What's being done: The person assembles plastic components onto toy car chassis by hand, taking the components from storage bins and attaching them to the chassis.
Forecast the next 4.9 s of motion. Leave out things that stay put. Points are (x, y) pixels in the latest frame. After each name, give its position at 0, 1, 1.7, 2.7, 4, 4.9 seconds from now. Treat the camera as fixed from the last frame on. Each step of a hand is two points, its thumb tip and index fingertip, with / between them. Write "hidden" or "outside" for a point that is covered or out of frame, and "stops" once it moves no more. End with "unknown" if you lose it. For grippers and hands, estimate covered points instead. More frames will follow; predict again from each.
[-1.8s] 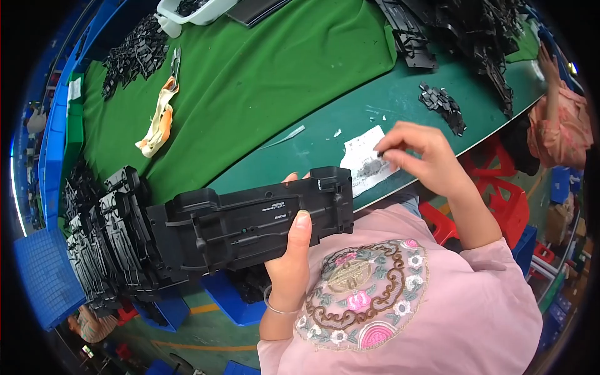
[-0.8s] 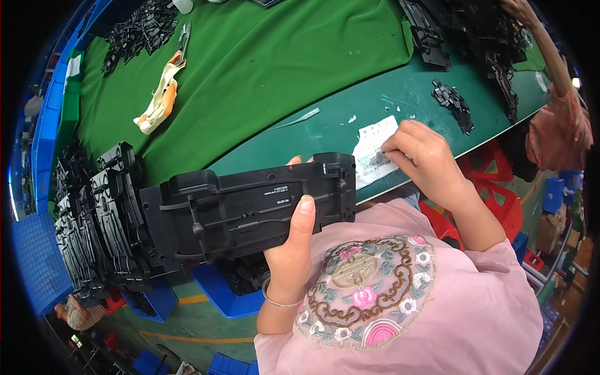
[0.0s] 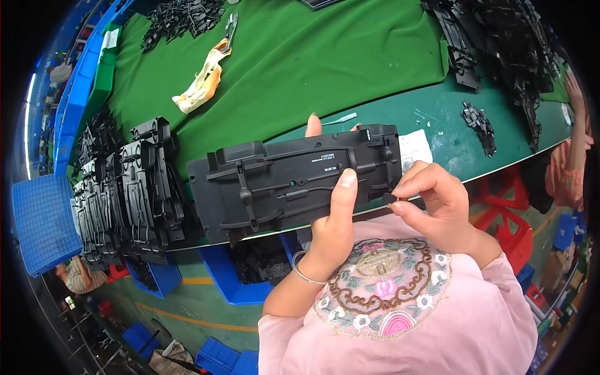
black toy car chassis: (295, 180) (291, 210) (293, 188) (140, 89) stops
black toy car chassis: (458, 49) (458, 49) (458, 49) (458, 49) (301, 159) (352, 178)
small black plastic part: (389, 198) (372, 199) hidden hidden hidden hidden
left hand: (351, 172)/(309, 124) (361, 183)/(314, 132) (337, 172)/(292, 125) (286, 176)/(287, 176) (362, 183)/(345, 143) (292, 158)/(368, 150)
right hand: (394, 210)/(399, 195) (383, 211)/(385, 200) (398, 148)/(391, 132) (179, 64)/(180, 61) (420, 131)/(378, 130) (430, 127)/(415, 126)

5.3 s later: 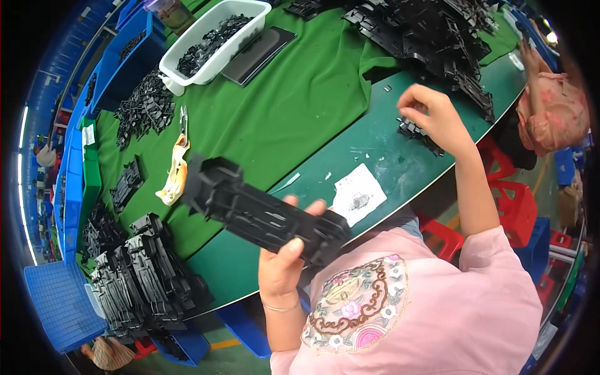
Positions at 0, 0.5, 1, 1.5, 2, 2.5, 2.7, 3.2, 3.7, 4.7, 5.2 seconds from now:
black toy car chassis: (265, 216) (254, 225) (245, 233) (249, 232) (248, 233) (256, 230) (258, 230) (257, 234) (258, 240) (262, 249) (272, 267)
small black plastic part: (387, 88) (386, 88) (374, 117) (359, 203) (353, 203) (352, 210) (331, 217) (322, 216) (320, 216) stops
left hand: (303, 249)/(296, 201) (284, 240)/(262, 206) (283, 241)/(262, 211) (290, 236)/(266, 207) (292, 238)/(268, 209) (314, 242)/(287, 207) (324, 243)/(292, 204) (325, 240)/(294, 202) (328, 242)/(306, 205) (326, 242)/(304, 209) (329, 242)/(298, 209)
right hand: (403, 113)/(401, 105) (398, 100)/(398, 92) (384, 115)/(383, 113) (375, 202)/(371, 197) (376, 201)/(369, 196) (369, 207)/(365, 197) (352, 221)/(350, 205) (337, 221)/(337, 209) (333, 220)/(333, 209) (334, 224)/(331, 213) (330, 216)/(336, 214)

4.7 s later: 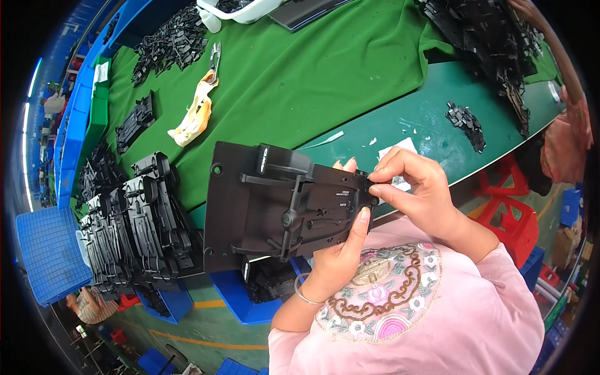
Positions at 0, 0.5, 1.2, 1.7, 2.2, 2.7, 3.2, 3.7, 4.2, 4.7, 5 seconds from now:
black toy car chassis: (292, 206) (301, 229) (286, 205) (276, 200) (272, 201) (276, 193) (279, 190) (288, 171) (282, 198) (279, 211) (278, 216)
small black plastic part: hidden hidden hidden hidden (444, 89) (412, 160) (403, 177) (393, 188) (367, 211) (360, 213) (357, 214)
left hand: (366, 210)/(349, 169) (369, 211)/(345, 167) (358, 209)/(324, 166) (339, 205)/(298, 167) (333, 205)/(291, 168) (330, 200)/(290, 165) (327, 203)/(292, 167) (330, 194)/(333, 155) (341, 200)/(292, 151) (352, 207)/(287, 152) (347, 222)/(284, 154)
right hand: (376, 193)/(376, 180) (376, 183)/(381, 181) (405, 167)/(407, 150) (450, 101)/(454, 96) (451, 88)/(447, 85) (423, 162)/(423, 155) (415, 177)/(411, 171) (399, 193)/(398, 180) (370, 219)/(373, 206) (369, 220)/(371, 209) (366, 222)/(369, 211)

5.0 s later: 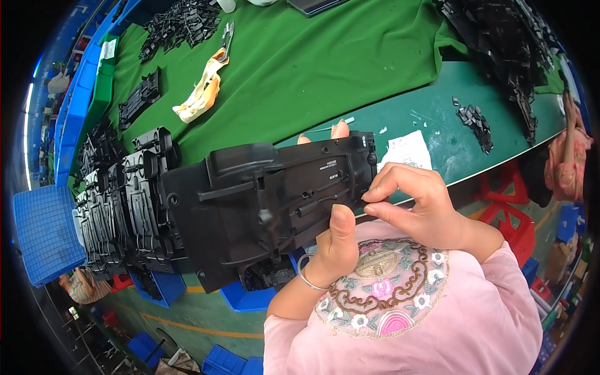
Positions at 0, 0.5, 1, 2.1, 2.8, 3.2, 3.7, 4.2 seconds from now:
black toy car chassis: (279, 202) (278, 198) (278, 195) (152, 116) stops
black toy car chassis: hidden hidden hidden hidden (531, 114) (521, 99) (392, 134) (332, 180)
right hand: (372, 210)/(376, 200) (368, 210)/(373, 198) (384, 179)/(383, 151) (198, 80)/(200, 81) (499, 95)/(506, 67) (513, 125)/(532, 112) (420, 177)/(429, 138) (457, 106)/(464, 101)

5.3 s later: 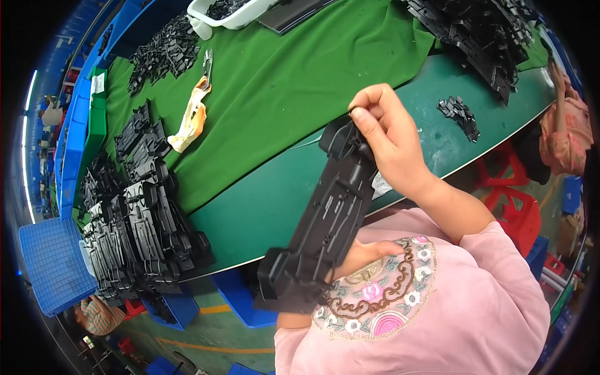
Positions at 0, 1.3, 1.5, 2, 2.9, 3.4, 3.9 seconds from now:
black toy car chassis: (323, 216) (288, 217) (288, 218) (290, 217) (305, 226) (309, 226) (311, 224)
small black plastic part: hidden (392, 170) (393, 170) (403, 159) (373, 166) (366, 170) (367, 168)
left hand: (387, 237)/(355, 198) (320, 215)/(306, 192) (322, 214)/(316, 197) (332, 215)/(329, 197) (359, 209)/(342, 170) stops
right hand: (357, 112)/(358, 109) (404, 172)/(401, 169) (406, 171)/(404, 167) (410, 161)/(408, 151) (376, 175)/(380, 164) stops

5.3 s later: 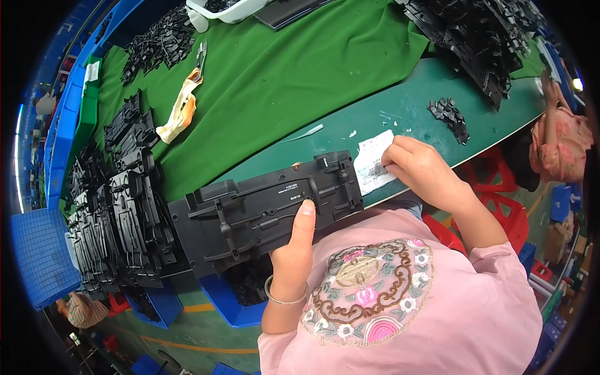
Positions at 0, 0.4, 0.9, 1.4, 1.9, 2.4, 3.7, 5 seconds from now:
black toy car chassis: (269, 211) (264, 207) (269, 193) (265, 195) (269, 206) (267, 210) (127, 89) (121, 101)
small black plastic part: (384, 166) (386, 164) (369, 175) (354, 185) (348, 190) (346, 189) hidden hidden
left hand: (308, 205)/(291, 175) (299, 202)/(283, 175) (319, 177)/(281, 138) (324, 179)/(279, 134) (327, 182)/(290, 139) (327, 183)/(293, 141) (254, 196)/(253, 196) (237, 208)/(241, 205)
right hand: (395, 169)/(393, 163) (397, 165)/(395, 161) (375, 184)/(375, 167) (364, 193)/(365, 179) (360, 196)/(361, 185) (358, 195)/(359, 184) (172, 68)/(176, 73) (445, 69)/(447, 42)

